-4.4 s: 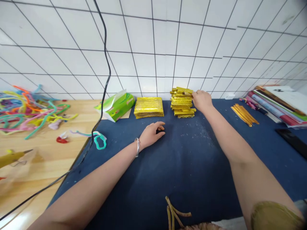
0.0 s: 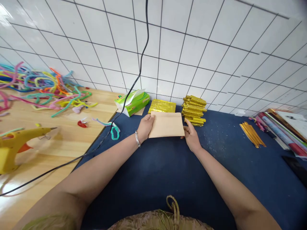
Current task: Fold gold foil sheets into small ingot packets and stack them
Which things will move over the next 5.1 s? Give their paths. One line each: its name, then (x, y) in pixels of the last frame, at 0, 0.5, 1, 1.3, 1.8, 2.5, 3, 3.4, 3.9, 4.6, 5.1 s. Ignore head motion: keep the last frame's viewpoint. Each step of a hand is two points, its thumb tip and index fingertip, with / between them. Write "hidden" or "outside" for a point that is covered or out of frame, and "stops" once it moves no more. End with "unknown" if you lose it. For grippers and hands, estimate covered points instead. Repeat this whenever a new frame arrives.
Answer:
gold foil sheet with tan backing: (166, 125) (167, 126) (173, 119) (171, 121) (171, 124) (172, 126) (173, 127) (172, 128) (172, 128) (166, 131) (166, 134)
left hand: (156, 116)/(157, 119) (158, 117)/(157, 114) (161, 125)/(163, 113) (161, 125)/(161, 122) (162, 124)/(162, 122) (163, 123)/(160, 111) (163, 122)/(165, 123) (162, 121)/(163, 123) (162, 121)/(161, 124) (159, 123)/(154, 125) (161, 128)/(163, 125)
right hand: (184, 129)/(186, 119) (178, 134)/(175, 130) (184, 129)/(180, 126) (181, 131)/(178, 128) (182, 131)/(182, 135) (184, 129)/(184, 124) (186, 128)/(184, 127) (186, 128)/(183, 128) (186, 129)/(184, 130) (179, 130)/(177, 131) (176, 133)/(176, 129)

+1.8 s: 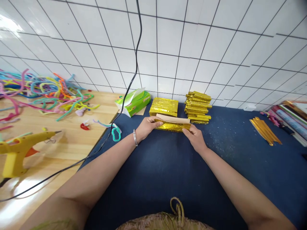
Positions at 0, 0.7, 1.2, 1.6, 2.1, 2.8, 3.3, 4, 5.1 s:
gold foil sheet with tan backing: (172, 123) (174, 125) (175, 126) (173, 127) (174, 128) (169, 130) (168, 133) stops
left hand: (163, 123)/(163, 122) (164, 122)/(160, 110) (164, 122)/(166, 122) (162, 121)/(164, 123) (162, 121)/(162, 124) (160, 122)/(155, 125) (162, 128)/(164, 125) (165, 138)/(163, 132) (164, 138)/(163, 131)
right hand: (185, 130)/(184, 134) (186, 128)/(187, 122) (189, 127)/(187, 126) (188, 127)/(185, 127) (189, 128)/(186, 129) (182, 129)/(180, 130) (178, 133)/(179, 128) (175, 138)/(174, 129) (164, 151)/(165, 135)

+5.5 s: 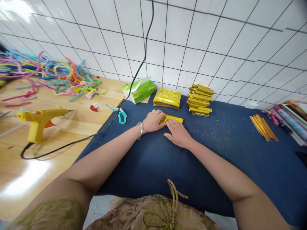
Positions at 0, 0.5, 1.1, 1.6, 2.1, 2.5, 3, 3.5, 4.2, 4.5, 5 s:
left hand: (165, 124)/(165, 118) (166, 124)/(166, 118) (163, 122)/(164, 118) (164, 127)/(171, 120) (165, 130)/(170, 120) (162, 120)/(164, 111) (163, 122)/(167, 115) (161, 121)/(162, 112) (158, 118)/(162, 110) (158, 118)/(161, 108) (152, 118)/(155, 119)

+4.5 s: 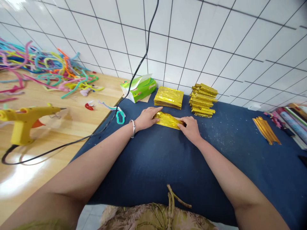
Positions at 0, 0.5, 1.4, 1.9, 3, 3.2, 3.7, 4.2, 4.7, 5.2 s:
gold foil sheet with tan backing: (169, 121) (168, 122) (166, 121) (166, 121) (163, 121) (163, 119) stops
left hand: (159, 119)/(163, 108) (153, 119)/(156, 121) (154, 123)/(157, 119) (154, 128)/(162, 128) (151, 128)/(151, 128) (149, 130)/(151, 129) (151, 125)/(152, 124) (151, 125)/(150, 122) (152, 129)/(160, 129) (153, 131)/(159, 129)
right hand: (179, 125)/(179, 122) (181, 128)/(176, 128) (174, 129)/(174, 126) (174, 130)/(173, 123) (174, 131)/(171, 133) (173, 132)/(173, 133) (173, 126)/(177, 131) (173, 126)/(178, 130) (174, 126)/(178, 129) (163, 141)/(160, 130)

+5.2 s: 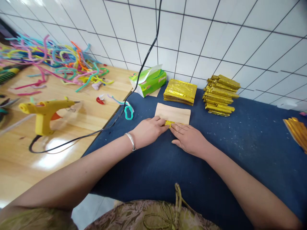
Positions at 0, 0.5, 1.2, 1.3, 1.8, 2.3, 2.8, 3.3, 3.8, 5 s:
gold foil sheet with tan backing: (173, 116) (172, 117) (172, 131) (172, 133) (175, 135) (171, 129) (169, 133) (167, 128) (168, 128) (173, 131)
left hand: (162, 130)/(168, 128) (164, 133)/(159, 131) (164, 127)/(165, 114) (164, 127)/(166, 117) (166, 131)/(169, 122) (166, 131)/(170, 125) (163, 127)/(165, 126) (164, 126)/(166, 128) (163, 128)/(162, 129) (171, 135)/(169, 133)
right hand: (173, 142)/(170, 129) (181, 143)/(183, 135) (189, 126)/(184, 115) (187, 127)/(181, 116) (187, 128)/(180, 124) (185, 131)/(183, 133) (186, 133)/(180, 132) (179, 131)/(180, 130) (179, 131)/(180, 131) (177, 133)/(176, 133)

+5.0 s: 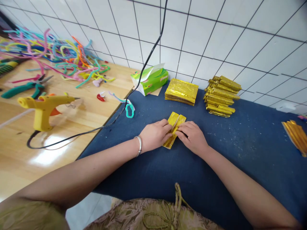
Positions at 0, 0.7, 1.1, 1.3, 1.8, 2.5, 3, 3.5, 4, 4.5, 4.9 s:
left hand: (172, 134)/(170, 132) (171, 134)/(174, 133) (172, 136)/(176, 134) (172, 137)/(178, 131) (169, 138)/(176, 130) (164, 138)/(175, 131) (165, 138)/(176, 131) (163, 137)/(176, 131) (167, 139)/(176, 131) (166, 134)/(175, 134) (168, 137)/(175, 132)
right hand: (178, 133)/(177, 132) (179, 135)/(176, 127) (182, 134)/(177, 126) (182, 133)/(177, 126) (181, 134)/(177, 126) (178, 140)/(176, 126) (179, 140)/(175, 126) stops

